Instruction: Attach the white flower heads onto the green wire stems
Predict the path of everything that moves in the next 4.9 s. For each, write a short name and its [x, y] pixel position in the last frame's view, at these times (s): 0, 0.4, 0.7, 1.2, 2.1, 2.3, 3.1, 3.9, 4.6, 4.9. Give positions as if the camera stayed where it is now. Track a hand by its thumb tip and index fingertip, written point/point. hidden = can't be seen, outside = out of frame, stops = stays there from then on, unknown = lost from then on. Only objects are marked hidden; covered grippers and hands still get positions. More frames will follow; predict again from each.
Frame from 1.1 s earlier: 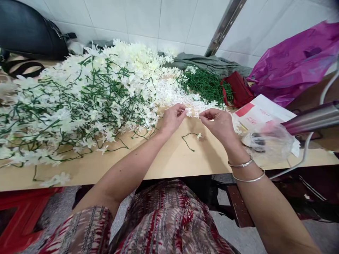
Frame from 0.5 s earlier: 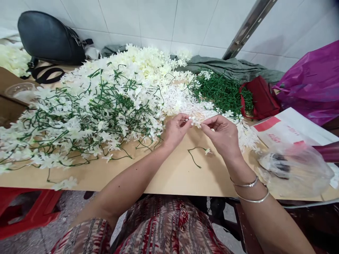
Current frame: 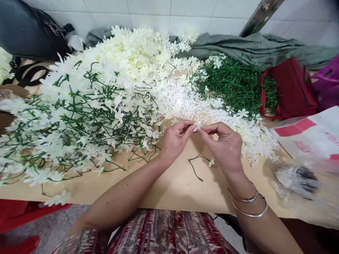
green wire stem with a white blossom: [194, 159] [194, 159] [194, 159] [194, 159] [210, 149] [201, 138] [196, 142] [192, 151] stops
small white flower head: [197, 127] [198, 126] [202, 125] [203, 125] [245, 121] [219, 124] [204, 134] [201, 130] [198, 130] [198, 130]
thin white stamen: hidden hidden hidden hidden [254, 120] [225, 120] hidden hidden hidden hidden
left hand: [196, 127]/[197, 126] [197, 128]/[198, 126] [199, 130]/[200, 128] [198, 129]/[199, 126] [218, 173]/[213, 171] [202, 130]/[199, 136] [204, 130]/[199, 135] [201, 130]/[196, 137] [198, 127]/[194, 136] [198, 126]/[195, 134]
right hand: [201, 132]/[200, 131] [198, 131]/[199, 133] [199, 129]/[203, 124] [206, 127]/[205, 125] [242, 121]/[246, 121] [219, 125]/[219, 125] [202, 135]/[203, 137] [199, 131]/[202, 133] stops

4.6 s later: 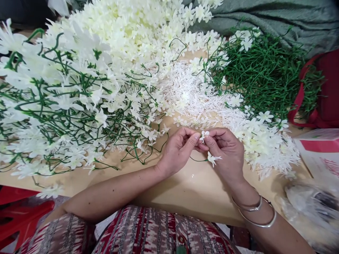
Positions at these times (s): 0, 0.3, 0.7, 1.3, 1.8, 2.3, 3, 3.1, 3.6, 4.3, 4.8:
small white flower head: [204, 136] [204, 136] [209, 135] [210, 136] [210, 135] [207, 139] [211, 139] stops
left hand: [205, 135]/[198, 141] [206, 135]/[200, 140] [208, 138]/[204, 140] [209, 136]/[203, 139] [209, 139]/[207, 136] [207, 138]/[204, 141] [208, 141]/[209, 140] [208, 141]/[208, 140] [209, 140]/[204, 140] [211, 140]/[204, 142] [210, 140]/[205, 139]

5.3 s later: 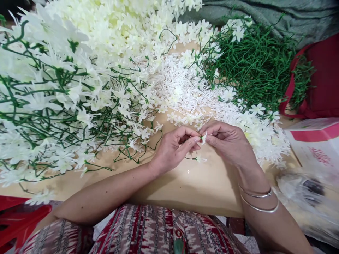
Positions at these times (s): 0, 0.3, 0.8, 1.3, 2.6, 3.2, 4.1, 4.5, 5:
green wire stem with a white blossom: [189, 157] [189, 157] [154, 145] hidden hidden hidden hidden hidden hidden
thin white stamen: hidden hidden hidden hidden [224, 111] [207, 130] [209, 124] [207, 128] [206, 124]
left hand: [202, 139]/[198, 140] [204, 139]/[198, 141] [169, 109]/[194, 123] [128, 93]/[177, 122] [207, 124]/[200, 123] [207, 129]/[205, 126] [208, 133]/[209, 126] [205, 135]/[208, 128] [205, 131]/[203, 126]
right hand: [201, 137]/[204, 139] [200, 137]/[204, 140] [224, 120]/[221, 122] [211, 120]/[206, 114] [227, 117]/[227, 114] [206, 133]/[208, 134] [207, 131]/[205, 132] [205, 130]/[209, 127] [205, 130]/[205, 130]

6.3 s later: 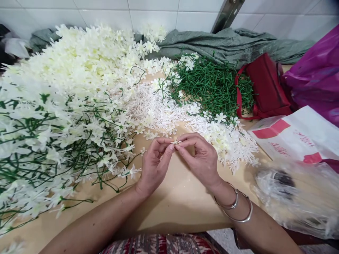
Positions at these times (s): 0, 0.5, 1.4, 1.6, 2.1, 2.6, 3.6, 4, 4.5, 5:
small white flower head: [176, 143] [179, 145] [187, 135] [186, 136] [188, 133] [198, 130] [196, 134] [181, 155] [178, 158] [176, 158]
thin white stamen: [179, 142] [180, 139] [182, 139] [182, 140] [184, 137] [192, 128] [190, 135] [184, 152] hidden hidden
green wire stem: hidden hidden hidden hidden hidden hidden [171, 157] [168, 166] [167, 169] [167, 170]
small white flower head: hidden hidden hidden hidden [175, 135] [169, 142] stops
left hand: [174, 146]/[172, 145] [176, 151]/[177, 149] [162, 139]/[162, 133] [146, 126]/[148, 119] [171, 140]/[172, 134] [160, 94]/[164, 95] [171, 160]/[175, 151] [167, 158]/[173, 153] [170, 160]/[172, 159] [170, 161]/[171, 167]
right hand: [177, 146]/[178, 149] [180, 146]/[178, 148] [191, 136]/[192, 138] [189, 136]/[190, 137] [192, 134]/[192, 135] [199, 129]/[201, 131] [194, 135]/[199, 136] [176, 156]/[181, 151] [174, 159]/[177, 157] [172, 159]/[177, 158]

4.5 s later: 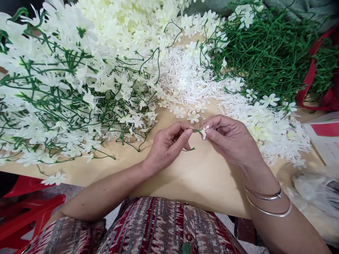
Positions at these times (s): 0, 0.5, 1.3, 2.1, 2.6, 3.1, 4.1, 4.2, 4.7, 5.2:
small white flower head: [204, 132] [201, 132] [196, 131] [199, 133] [198, 137] [199, 135] [200, 134] [203, 139] [204, 146] [204, 146]
thin white stamen: hidden hidden hidden hidden hidden hidden [207, 133] [209, 140] [209, 148] [209, 148]
green wire stem: [190, 140] [189, 142] [187, 144] [188, 146] [188, 146] [188, 147] [186, 151] [187, 155] [183, 151] [183, 151]
small white flower head: [193, 117] [193, 117] [193, 117] [193, 117] [193, 117] [193, 117] [193, 117] [193, 117] [193, 117] [202, 105]
thin white stamen: hidden hidden hidden hidden hidden hidden hidden hidden [203, 119] [221, 107]
left hand: [196, 131]/[195, 133] [195, 133]/[193, 140] [193, 132]/[193, 142] [195, 135]/[196, 141] [194, 137]/[194, 144] [195, 136]/[196, 143] [196, 137]/[195, 143] [199, 142]/[196, 146] [184, 128]/[191, 123] [198, 114]/[198, 115]
right hand: [201, 132]/[202, 131] [196, 132]/[201, 133] [193, 128]/[197, 132] [197, 132]/[200, 134] [194, 135]/[199, 137] [196, 134]/[198, 134] [209, 129]/[210, 125] [219, 120]/[221, 119] [207, 119]/[205, 122] [230, 109]/[220, 107]

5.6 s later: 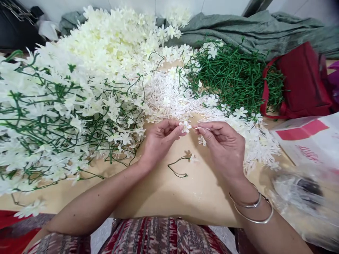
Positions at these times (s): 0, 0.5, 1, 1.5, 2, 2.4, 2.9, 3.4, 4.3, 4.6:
small white flower head: [192, 157] [192, 157] [192, 157] [191, 161] [191, 165] [196, 169] [196, 151] [196, 151] [196, 153] [196, 154]
green wire stem: [174, 165] [174, 165] [174, 165] [178, 164] [182, 162] [187, 164] [183, 153] [184, 152] [185, 156] [183, 157]
small white flower head: [185, 126] [190, 131] [193, 130] [204, 120] [209, 120] [208, 121] [201, 133] [192, 139] [187, 141] [187, 141]
thin white stamen: [200, 128] [193, 129] [196, 129] hidden hidden hidden [207, 130] [197, 136] [194, 140] [195, 138]
left hand: [186, 126]/[181, 129] [192, 132]/[191, 132] [191, 134]/[194, 134] [199, 175]/[197, 170] [176, 175]/[183, 174] [183, 179]/[181, 178] [186, 139]/[182, 143] [188, 139]/[181, 144] [188, 139]/[181, 145] [189, 140]/[184, 144]
right hand: [199, 129]/[199, 127] [194, 134]/[189, 132] [192, 135]/[193, 136] [205, 122]/[211, 124] [209, 121]/[216, 121] [209, 123]/[217, 121] [199, 132]/[207, 128] [188, 141]/[196, 137] [185, 142]/[193, 140] [186, 142]/[191, 140]

